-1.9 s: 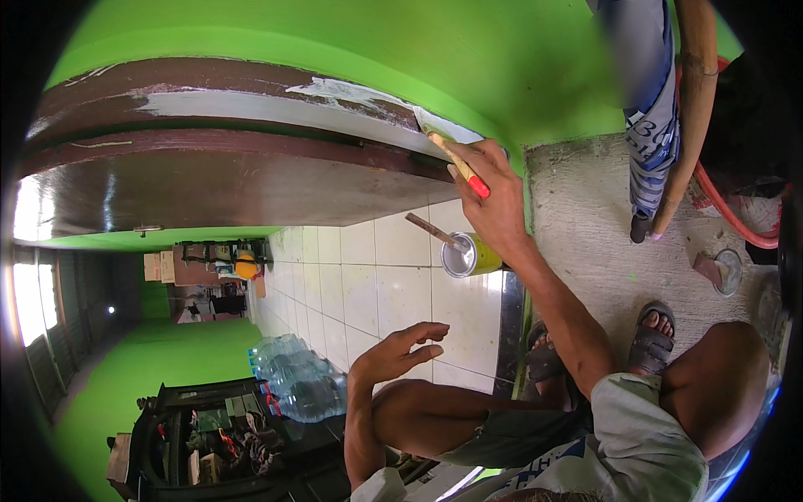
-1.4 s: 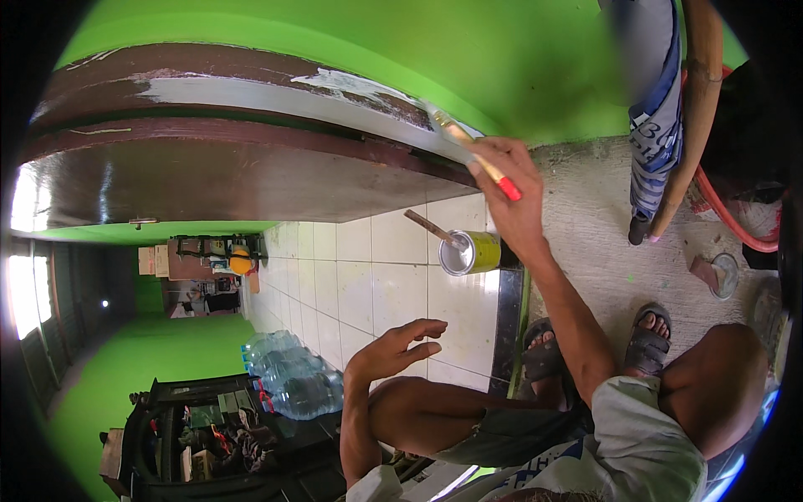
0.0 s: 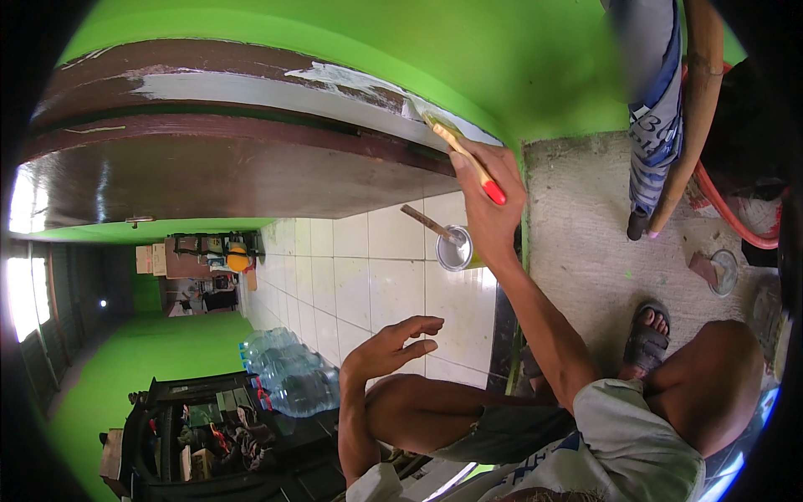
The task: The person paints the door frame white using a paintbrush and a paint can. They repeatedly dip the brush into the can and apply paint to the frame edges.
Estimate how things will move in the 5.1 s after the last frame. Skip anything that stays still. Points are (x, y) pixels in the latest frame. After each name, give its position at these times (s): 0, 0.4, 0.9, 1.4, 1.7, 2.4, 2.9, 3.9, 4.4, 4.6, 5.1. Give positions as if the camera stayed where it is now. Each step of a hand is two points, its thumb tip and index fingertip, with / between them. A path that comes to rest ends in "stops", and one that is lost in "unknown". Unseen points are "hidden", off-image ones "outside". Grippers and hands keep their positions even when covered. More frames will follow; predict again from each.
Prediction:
wooden paintbrush with red tip: (457, 147) (429, 143) (400, 133) (359, 115) (328, 109) (324, 125) (322, 130) (329, 108) (367, 117) (367, 141) (399, 139)
right hand: (454, 164)/(460, 146) (429, 158)/(433, 133) (399, 151)/(403, 120) (356, 136)/(357, 106) (321, 130)/(319, 95) (320, 149)/(316, 115) (326, 154)/(318, 122) (326, 129)/(327, 100) (364, 138)/(365, 107) (370, 160)/(368, 131) (403, 157)/(402, 128)

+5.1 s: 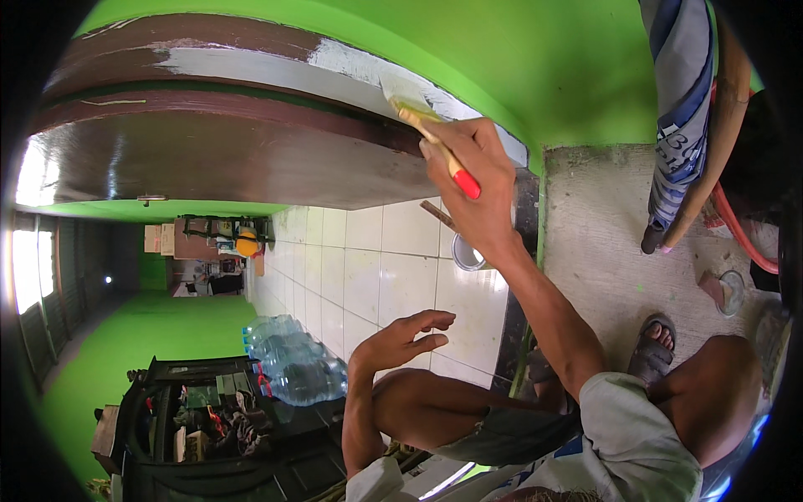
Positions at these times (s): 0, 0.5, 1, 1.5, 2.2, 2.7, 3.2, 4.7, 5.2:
wooden paintbrush with red tip: (430, 137) (461, 142) (478, 148) (492, 165) (526, 158) (450, 89) (484, 123) (520, 142) (473, 102)
right hand: (433, 154)/(434, 126) (463, 164)/(463, 140) (479, 170)/(480, 149) (497, 179)/(495, 165) (533, 149)/(534, 145) (481, 86)/(478, 83) (516, 132)/(508, 122) (539, 134)/(536, 132) (480, 92)/(487, 94)

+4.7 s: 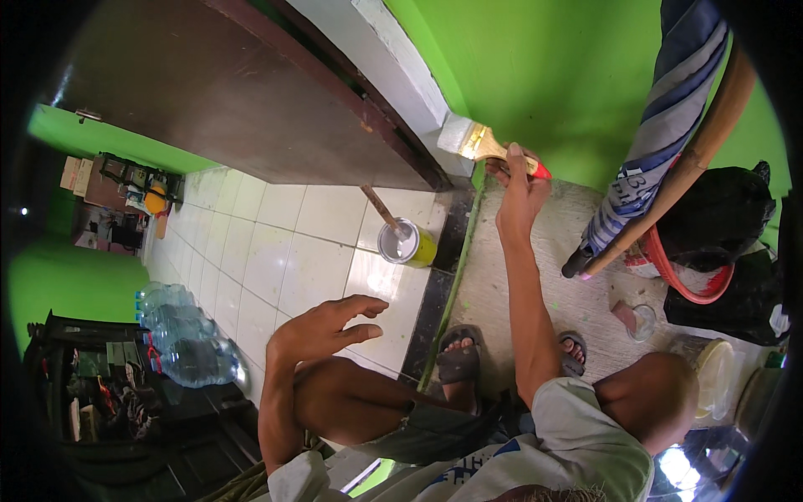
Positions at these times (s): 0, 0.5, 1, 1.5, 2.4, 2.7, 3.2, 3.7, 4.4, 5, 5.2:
wooden paintbrush with red tip: (489, 148) (469, 98) (444, 35) (460, 32) (482, 137) (462, 65) (482, 69) (450, 42) (487, 136) (465, 42) (493, 133)
right hand: (511, 146)/(505, 145) (481, 92)/(482, 97) (486, 31)/(475, 28) (501, 33)/(484, 30) (512, 128)/(506, 128) (506, 63)/(494, 58) (520, 71)/(511, 67) (456, 30)/(467, 34) (502, 126)/(505, 133) (486, 37)/(482, 45) (512, 120)/(508, 125)

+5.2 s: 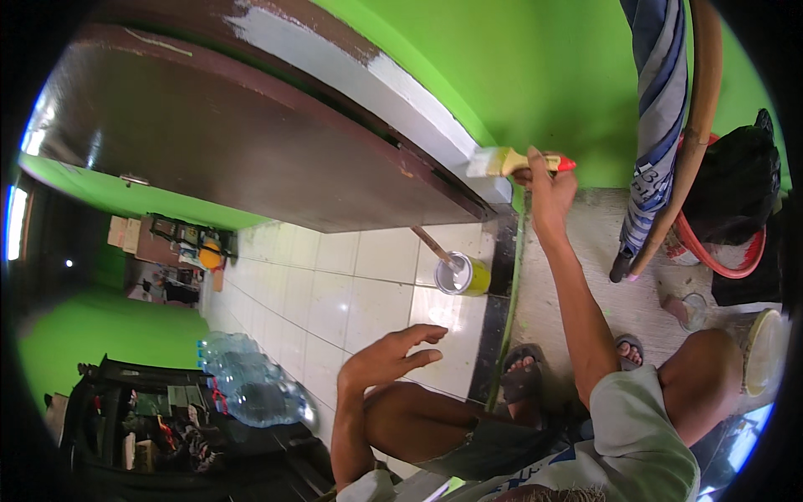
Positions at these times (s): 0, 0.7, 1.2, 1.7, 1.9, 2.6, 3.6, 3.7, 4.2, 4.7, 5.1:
wooden paintbrush with red tip: (516, 162) (478, 87) (402, 106) (397, 100) (408, 99) (413, 99) (495, 150) (509, 155) (463, 112) (532, 204) (495, 141)
right hand: (529, 145)/(527, 151) (502, 93)/(495, 88) (399, 147)/(398, 119) (392, 135)/(394, 111) (411, 135)/(411, 105) (412, 134)/(412, 110) (517, 141)/(509, 145) (521, 145)/(515, 150) (488, 107)/(481, 107) (543, 198)/(542, 199) (518, 146)/(514, 143)

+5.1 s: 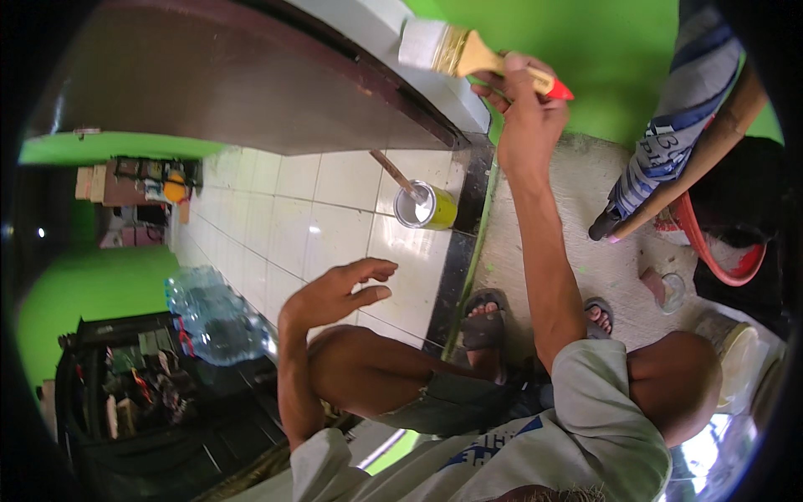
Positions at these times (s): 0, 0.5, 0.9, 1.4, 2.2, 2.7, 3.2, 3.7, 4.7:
wooden paintbrush with red tip: (478, 58) (518, 131) (537, 114) (506, 120) outside hidden hidden hidden (530, 142)
left hand: (383, 295)/(391, 270) (390, 296)/(396, 272) (394, 298)/(397, 276) (420, 308)/(425, 277) (469, 317)/(464, 284) (498, 311)/(501, 272) (534, 314)/(537, 274) (533, 318)/(539, 279) (418, 311)/(421, 302)
right hand: (507, 67)/(502, 64) (529, 125)/(531, 122) (564, 119)/(557, 114) (523, 111)/(524, 108) outside unknown

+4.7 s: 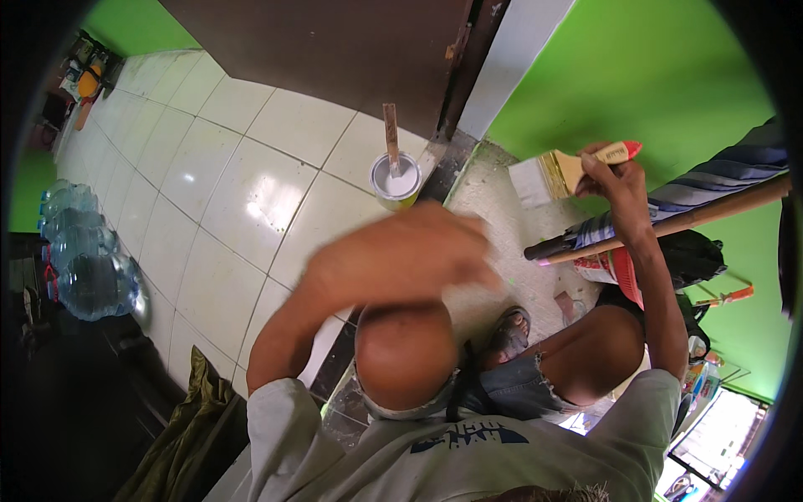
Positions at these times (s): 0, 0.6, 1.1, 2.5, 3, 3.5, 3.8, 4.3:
wooden paintbrush with red tip: (571, 172) (516, 236) (421, 160) (395, 166) (438, 171) (437, 186) (516, 123) hidden
left hand: (470, 280)/(461, 273) (399, 216)/(361, 186) (351, 234)/(338, 222) (354, 233)/(339, 222) (355, 233)/(340, 221) (357, 236)/(343, 223) (351, 236)/(338, 225) (350, 241)/(336, 227)
right hand: (583, 158)/(577, 156) (537, 231)/(529, 229) (424, 161)/(423, 152) (398, 166)/(401, 158) (455, 164)/(450, 168) (458, 189)/(448, 192) (541, 133)/(531, 124) unknown

